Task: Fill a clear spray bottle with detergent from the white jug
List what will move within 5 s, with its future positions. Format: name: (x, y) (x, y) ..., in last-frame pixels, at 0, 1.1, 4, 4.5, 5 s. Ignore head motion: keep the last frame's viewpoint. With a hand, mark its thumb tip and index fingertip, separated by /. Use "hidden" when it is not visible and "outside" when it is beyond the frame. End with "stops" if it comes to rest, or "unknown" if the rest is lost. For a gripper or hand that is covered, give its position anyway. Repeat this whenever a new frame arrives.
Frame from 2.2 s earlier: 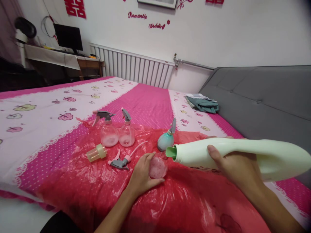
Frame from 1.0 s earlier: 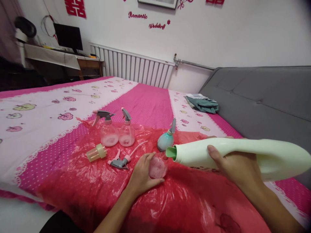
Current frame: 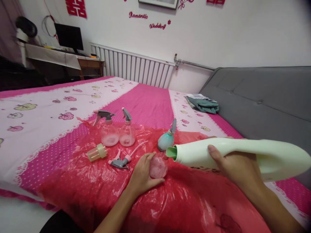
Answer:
white detergent jug: (241, 158) (228, 170) hidden hidden (235, 172)
translucent green jug cap: (97, 153) (97, 153) (98, 151) (92, 146) (134, 118)
left hand: (161, 179)/(156, 154) (160, 176)/(153, 153) (96, 155)/(97, 146) (92, 150)/(89, 140) (132, 123)/(129, 108)
right hand: (208, 143)/(212, 143) (228, 151)/(221, 159) unknown

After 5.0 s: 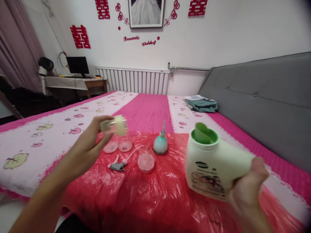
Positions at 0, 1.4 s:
white detergent jug: (214, 166) (207, 170)
translucent green jug cap: (115, 126) (206, 138)
left hand: (114, 130)/(113, 119) (213, 140)/(220, 131)
right hand: (244, 156)/(229, 156) (234, 158)/(213, 159)

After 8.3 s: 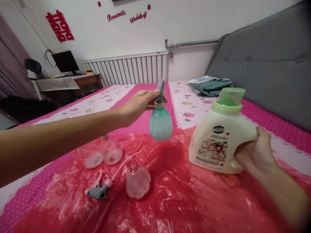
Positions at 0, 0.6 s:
teal spray bottle: (160, 122) (172, 150)
left hand: (160, 91)/(166, 101) (181, 134)/(178, 140)
right hand: (256, 127)/(234, 121) (267, 130)/(234, 123)

